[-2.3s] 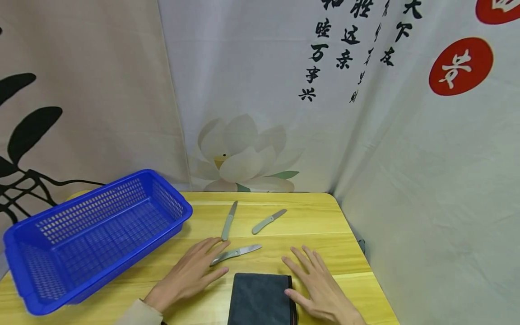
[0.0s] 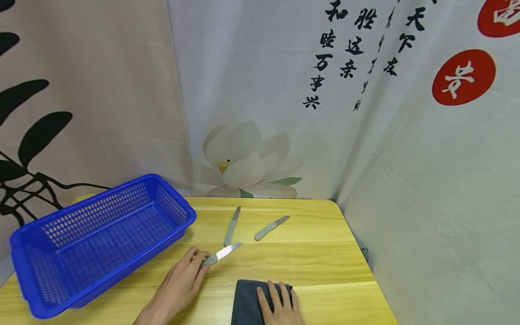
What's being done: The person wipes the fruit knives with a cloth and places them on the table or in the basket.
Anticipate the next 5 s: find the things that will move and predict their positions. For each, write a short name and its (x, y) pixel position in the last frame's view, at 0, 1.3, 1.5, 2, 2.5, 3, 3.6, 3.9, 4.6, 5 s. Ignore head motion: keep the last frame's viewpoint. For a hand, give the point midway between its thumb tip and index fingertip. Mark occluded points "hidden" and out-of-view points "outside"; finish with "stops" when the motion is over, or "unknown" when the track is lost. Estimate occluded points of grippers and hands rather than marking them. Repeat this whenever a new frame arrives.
fruit knife with pale green handle: (215, 258) (216, 254) (220, 254) (216, 262) (228, 254) (226, 253) (223, 258) (248, 234) (232, 256) (229, 255)
dark grey cloth: (261, 302) (265, 269) (254, 259) (237, 257) (253, 244) (280, 229) (243, 255) (239, 257) (260, 238) (283, 227)
left hand: (206, 262) (211, 259) (215, 258) (220, 256) (221, 257) (219, 257) (222, 256) stops
right hand: (246, 309) (260, 268) (248, 260) (230, 261) (247, 246) (273, 232) (239, 258) (235, 262) (255, 241) (276, 231)

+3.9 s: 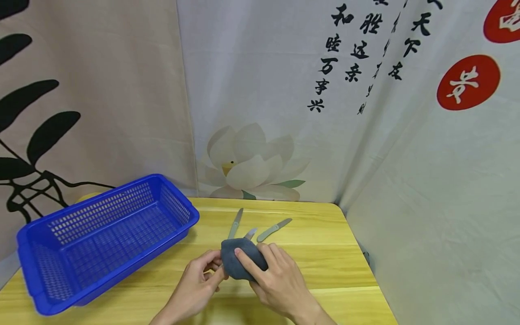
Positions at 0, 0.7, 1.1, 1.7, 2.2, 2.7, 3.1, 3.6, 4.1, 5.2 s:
fruit knife with pale green handle: (251, 235) (235, 256) (232, 255) (250, 233) (228, 261) (237, 256) (232, 257) (227, 265) (225, 266) (235, 260)
dark grey cloth: (242, 258) (263, 239) (286, 229) (244, 259) (249, 253) (263, 240) (281, 232) (249, 259) (248, 256) (287, 228)
right hand: (238, 263) (258, 242) (279, 233) (239, 263) (244, 255) (258, 243) (274, 235) (244, 261) (244, 259) (280, 231)

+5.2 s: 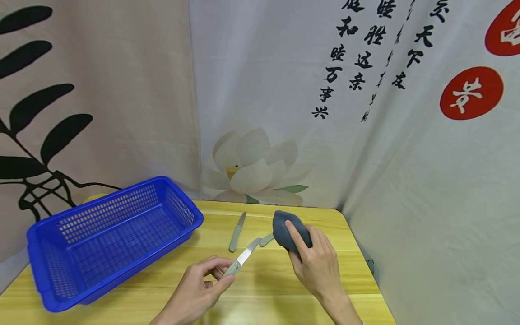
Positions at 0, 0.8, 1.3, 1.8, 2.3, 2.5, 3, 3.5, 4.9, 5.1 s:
fruit knife with pale green handle: (238, 263) (256, 240) (233, 267) (238, 264) (230, 251) (231, 249) (231, 255) (231, 254) (228, 255) (225, 254)
dark grey cloth: (290, 232) (250, 265) (255, 257) (273, 242) (293, 240) (288, 244) (255, 258) (254, 256) (252, 259) (249, 259)
left hand: (231, 270) (236, 266) (234, 268) (234, 269) (222, 254) (220, 254) (224, 258) (222, 259) stops
right hand: (283, 235) (245, 269) (251, 259) (268, 245) (287, 243) (281, 247) (247, 261) (248, 258) (247, 261) (243, 263)

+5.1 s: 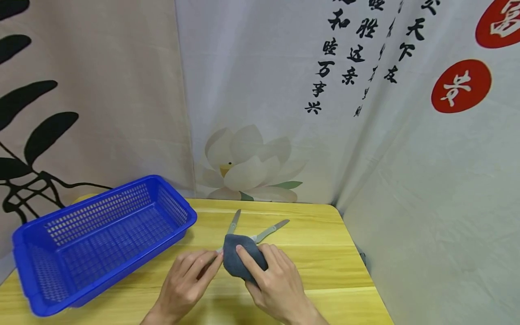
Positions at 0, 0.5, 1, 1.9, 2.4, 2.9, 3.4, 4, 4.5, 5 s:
dark grey cloth: (244, 256) (254, 249) (273, 239) (245, 255) (252, 247) (270, 238) (265, 239) (245, 254) (251, 249) (265, 244)
right hand: (237, 260) (248, 253) (268, 243) (238, 258) (248, 251) (265, 242) (259, 242) (239, 258) (246, 254) (259, 248)

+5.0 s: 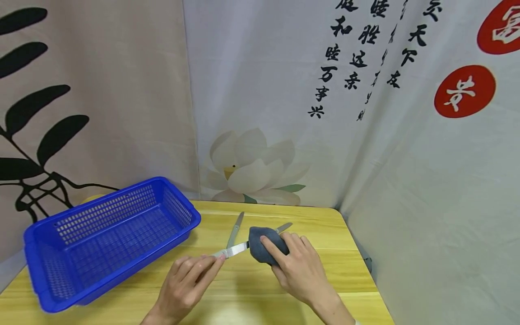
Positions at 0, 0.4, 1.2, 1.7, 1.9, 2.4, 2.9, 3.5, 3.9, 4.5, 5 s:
fruit knife with pale green handle: (227, 253) (214, 245) (153, 213) (141, 223) (139, 230) stops
dark grey cloth: (267, 246) (279, 248) (285, 254) (286, 255) (287, 255) (293, 257) (311, 268) (321, 275) (319, 277) stops
left hand: (213, 262) (198, 251) (144, 218) (128, 202) (132, 199) (163, 210) (212, 222) (236, 231) (234, 229) (234, 233) (228, 239)
right hand: (261, 250) (272, 252) (278, 258) (280, 259) (280, 259) (287, 261) (304, 270) (313, 277) (312, 278) stops

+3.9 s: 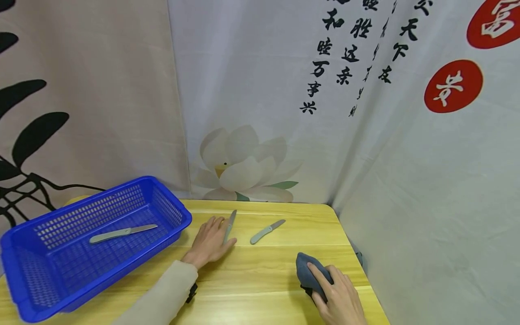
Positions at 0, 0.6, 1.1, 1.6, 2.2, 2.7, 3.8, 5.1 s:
fruit knife with pale green handle: (229, 228) (231, 230) (225, 239) (224, 241) (222, 244) (219, 252) (226, 248) (218, 250)
dark grey cloth: (313, 274) (313, 275) (309, 275) (296, 264) (264, 247) (239, 255) (266, 235) (241, 249)
left hand: (227, 229) (226, 232) (220, 238) (219, 241) (216, 244) (221, 247) (221, 249) (217, 249)
right hand: (306, 276) (305, 278) (302, 277) (289, 266) (257, 251) (233, 259) (260, 239) (237, 251)

